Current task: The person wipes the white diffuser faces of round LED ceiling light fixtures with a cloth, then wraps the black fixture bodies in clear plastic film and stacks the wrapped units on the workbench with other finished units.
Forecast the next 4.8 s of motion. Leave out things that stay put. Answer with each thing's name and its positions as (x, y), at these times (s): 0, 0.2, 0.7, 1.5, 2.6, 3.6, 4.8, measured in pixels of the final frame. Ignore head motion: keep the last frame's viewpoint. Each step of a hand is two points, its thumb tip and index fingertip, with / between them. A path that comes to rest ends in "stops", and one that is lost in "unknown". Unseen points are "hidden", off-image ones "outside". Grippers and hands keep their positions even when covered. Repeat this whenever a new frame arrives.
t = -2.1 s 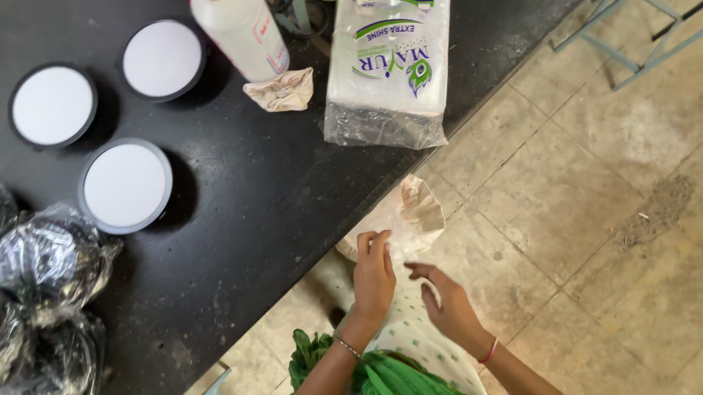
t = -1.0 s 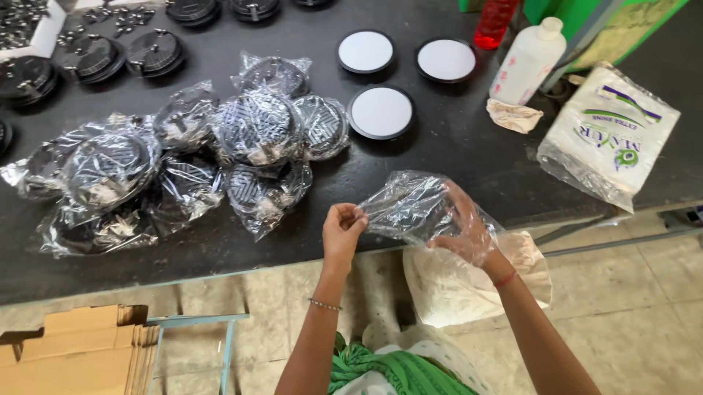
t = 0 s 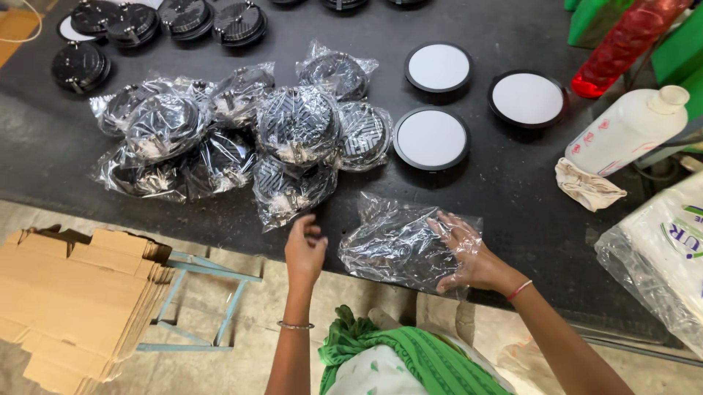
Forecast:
round LED light with grey-black rim: (431, 138) (431, 138) (431, 138) (431, 138) (438, 125) (468, 252) (417, 218)
clear plastic bag: (406, 244) (410, 242) (408, 236) (415, 241) (401, 238) (426, 227) (425, 227)
left hand: (333, 238)/(320, 216) (360, 209)/(349, 203) (350, 219)/(328, 219) (412, 243)/(393, 210) (457, 264)/(452, 228) (490, 261)/(488, 235) (426, 257)/(437, 254)
right hand: (437, 292)/(430, 219) (439, 293)/(429, 221) (441, 288)/(432, 221) (481, 286)/(465, 246) (463, 147)/(455, 131) (493, 292)/(487, 270) (466, 272)/(461, 269)

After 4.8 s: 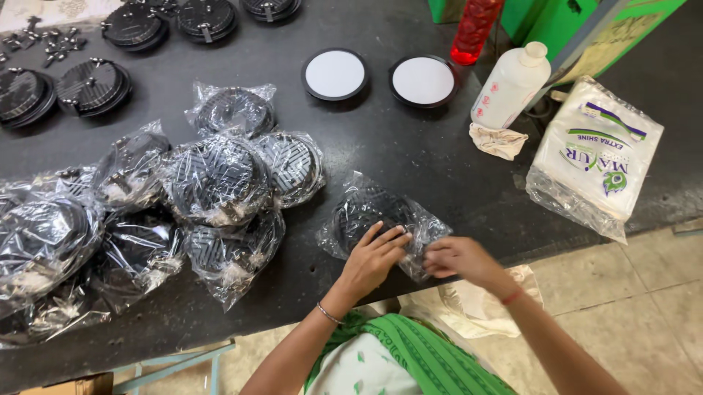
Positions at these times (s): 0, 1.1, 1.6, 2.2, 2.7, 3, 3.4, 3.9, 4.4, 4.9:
round LED light with grey-black rim: (373, 223) (385, 264) (401, 266) (389, 263) (400, 262) (399, 240) (398, 237) (376, 240) (184, 362) (204, 374)
clear plastic bag: (382, 227) (381, 251) (398, 256) (387, 258) (401, 258) (396, 240) (395, 238) (374, 241) (183, 362) (204, 375)
left hand: (396, 255)/(405, 249) (360, 215)/(355, 208) (400, 220)/(388, 214) (374, 232)/(388, 223) (385, 239)/(385, 221) (337, 215)/(328, 197) (333, 232)/(340, 236) (303, 237)/(313, 240) outside outside
right hand: (433, 251)/(427, 250) (390, 228)/(378, 225) (394, 229)/(384, 229) (393, 224)/(392, 224) (401, 229)/(389, 220) (418, 207)/(408, 197) (431, 204)/(419, 200) (406, 216)/(400, 197) (196, 337)/(187, 309) (205, 340)/(198, 320)

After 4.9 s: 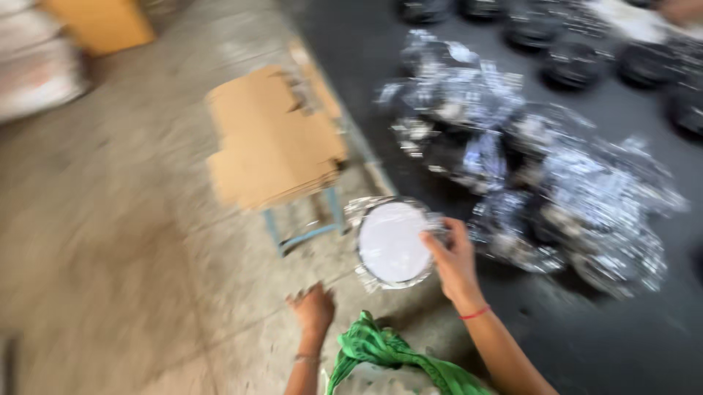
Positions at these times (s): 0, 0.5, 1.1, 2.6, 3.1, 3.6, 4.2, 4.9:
round LED light with grey-black rim: (394, 241) (524, 180) outside hidden hidden hidden (626, 170) (626, 170)
clear plastic bag: (391, 241) (516, 181) outside hidden hidden hidden (631, 168) (631, 168)
clear plastic bag: hidden hidden hidden hidden hidden hidden outside (570, 347)
left hand: (335, 285)/(322, 278) (375, 245)/(372, 237) (577, 226)/(572, 177) unknown
right hand: (421, 234)/(431, 222) (564, 200)/(568, 198) outside outside outside outside outside (614, 381)/outside

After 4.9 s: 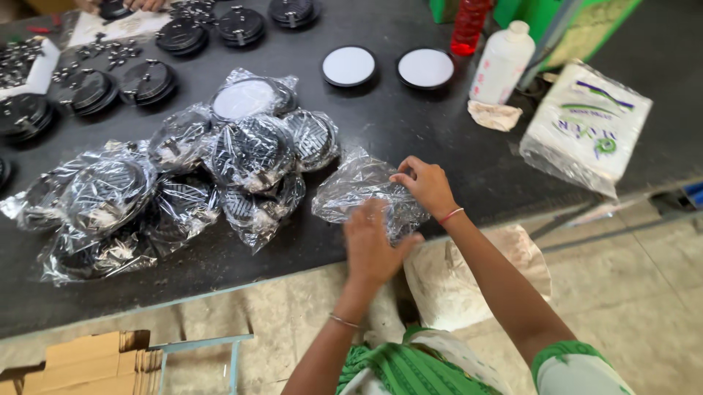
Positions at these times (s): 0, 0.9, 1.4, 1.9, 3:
round LED light with black rim: (425, 68) (425, 68) (425, 68) (425, 68) (457, 212)
clear plastic bag: (365, 195) (412, 197) (369, 203) (375, 215) (371, 207)
left hand: (411, 235)/(380, 204) (462, 238)/(461, 218) (317, 206)/(314, 213) (373, 203)/(355, 185) (421, 194)/(408, 181)
right hand: (390, 179)/(402, 173) (371, 221)/(364, 166) (404, 227)/(396, 180) (431, 131)/(428, 132) (485, 187)/(473, 191)

